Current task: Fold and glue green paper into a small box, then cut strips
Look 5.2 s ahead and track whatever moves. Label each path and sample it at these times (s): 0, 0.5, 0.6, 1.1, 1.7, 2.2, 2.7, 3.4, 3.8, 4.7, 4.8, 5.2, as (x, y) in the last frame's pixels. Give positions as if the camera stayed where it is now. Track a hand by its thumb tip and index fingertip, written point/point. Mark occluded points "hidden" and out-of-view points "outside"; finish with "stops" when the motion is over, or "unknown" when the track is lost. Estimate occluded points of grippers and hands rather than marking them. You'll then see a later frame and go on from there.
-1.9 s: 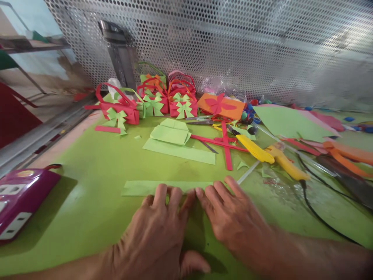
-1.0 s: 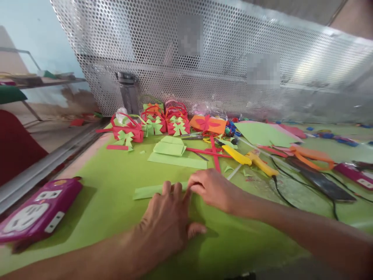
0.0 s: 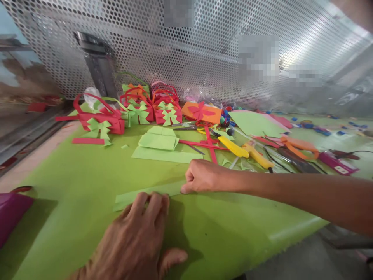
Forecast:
folded green paper strip: (165, 191) (166, 190) (167, 189) (170, 188) (176, 187) (181, 183) (172, 186) (165, 187) (179, 181) (181, 188) (181, 188) (176, 189)
left hand: (187, 250)/(167, 212) (180, 245)/(168, 207) (179, 245)/(167, 206) (171, 240)/(167, 199) (162, 186)/(157, 190) (177, 194)/(164, 197) (152, 190)/(138, 193) (118, 175)/(105, 184) (177, 204)/(175, 188) (171, 190)/(171, 196) (170, 191)/(170, 198) (167, 192)/(165, 202)
right hand: (185, 192)/(198, 190) (208, 187)/(222, 186) (211, 187)/(224, 186) (221, 183)/(232, 188) (189, 226)/(190, 201) (189, 227)/(188, 207) (189, 226)/(188, 206) (192, 218)/(187, 199) (211, 191)/(206, 193) (202, 191)/(202, 192) (205, 188)/(203, 194) (202, 185)/(203, 194)

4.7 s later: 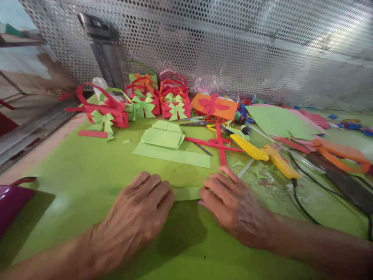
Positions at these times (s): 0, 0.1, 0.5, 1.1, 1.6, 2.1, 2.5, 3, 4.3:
folded green paper strip: (181, 194) (181, 194) (176, 195) (170, 195) (169, 195) (181, 193) (170, 195) (171, 197) (174, 196)
left hand: (168, 197)/(170, 201) (167, 198)/(169, 204) (163, 200)/(162, 208) (156, 189)/(151, 206) (158, 191)/(152, 206) (155, 194)/(174, 192) (161, 199)/(185, 193) (159, 204)/(182, 195) (154, 208)/(162, 202)
right hand: (205, 201)/(205, 200) (209, 198)/(206, 203) (206, 192)/(206, 203) (206, 184)/(211, 197) (204, 183)/(212, 195) (208, 184)/(212, 196) (212, 183)/(214, 195) (215, 169)/(216, 175) (190, 196)/(205, 193)

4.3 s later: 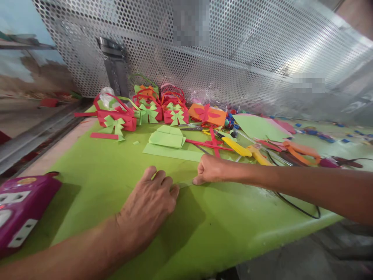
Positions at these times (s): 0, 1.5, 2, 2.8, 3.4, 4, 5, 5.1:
folded green paper strip: (181, 185) (178, 186) (180, 184) (181, 184) (184, 183) (174, 183) (171, 182) (170, 182)
left hand: (164, 196)/(171, 191) (164, 191)/(167, 192) (161, 191)/(168, 190) (158, 194)/(167, 189) (172, 185)/(177, 186) (164, 179)/(163, 186) (158, 182)/(155, 195) (157, 182)/(154, 195)
right hand: (194, 185)/(206, 181) (186, 186)/(195, 181) (208, 175)/(215, 175) (205, 181)/(216, 181) (200, 176)/(200, 179) (195, 185)/(199, 184) (191, 183)/(182, 168) (191, 180)/(184, 174)

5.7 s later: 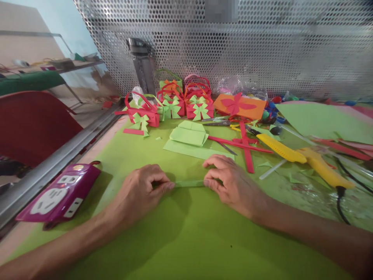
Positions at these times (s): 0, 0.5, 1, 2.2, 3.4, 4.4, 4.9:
folded green paper strip: (185, 184) (185, 185) (182, 184) (180, 184) (189, 183) (204, 181) (202, 183)
left hand: (173, 182)/(169, 192) (170, 182)/(166, 192) (167, 180)/(164, 190) (160, 182)/(158, 192) (155, 185)/(183, 182) (205, 246)/(204, 182) (207, 254)/(203, 186)
right hand: (205, 181)/(207, 188) (206, 178)/(209, 188) (208, 176)/(211, 188) (208, 177)/(211, 188) (205, 179)/(209, 182) (219, 165)/(218, 168) (211, 182)/(217, 186)

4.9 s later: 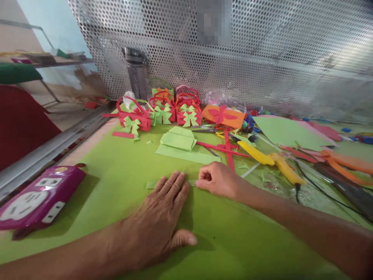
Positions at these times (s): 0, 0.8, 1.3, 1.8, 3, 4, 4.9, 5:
folded green paper strip: (190, 184) (175, 184) (190, 181) (189, 182) (184, 181) (185, 181) (189, 181) (189, 181)
left hand: (193, 248)/(191, 186) (149, 226)/(149, 185) (194, 184)/(179, 191) (191, 189)/(176, 191) (170, 169)/(162, 174) (176, 179)/(166, 182) (168, 186)/(180, 180) (167, 183)/(177, 181)
right hand: (198, 183)/(203, 186) (199, 182)/(203, 188) (202, 183)/(203, 192) (204, 184)/(206, 191) (204, 184)/(204, 192) (201, 179)/(212, 185) stops

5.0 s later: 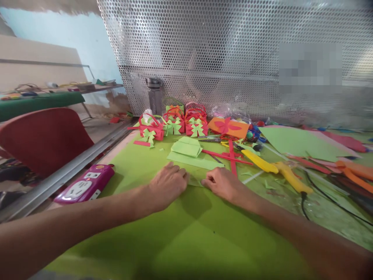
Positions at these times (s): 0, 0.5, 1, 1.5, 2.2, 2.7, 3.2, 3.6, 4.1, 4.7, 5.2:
folded green paper strip: (195, 183) (194, 179) (193, 166) (192, 169) (190, 158) (196, 178) (194, 158) (194, 182) (193, 165) (199, 170) (192, 161)
left hand: (176, 183)/(185, 183) (180, 178)/(185, 184) (170, 168)/(177, 176) (174, 170)/(181, 176) (155, 158)/(165, 163) (185, 178)/(191, 183) (158, 160)/(169, 166) (183, 180)/(189, 188) (165, 166)/(178, 170) (184, 173)/(191, 167) (155, 164)/(163, 173)
right hand: (204, 180)/(214, 190) (205, 179)/(199, 184) (212, 169)/(205, 175) (201, 172)/(198, 169) (220, 164)/(213, 169) (205, 178)/(200, 183) (229, 157)/(220, 162) (201, 182)/(198, 186) (220, 171)/(209, 174) (214, 176)/(207, 180) (224, 162)/(215, 168)

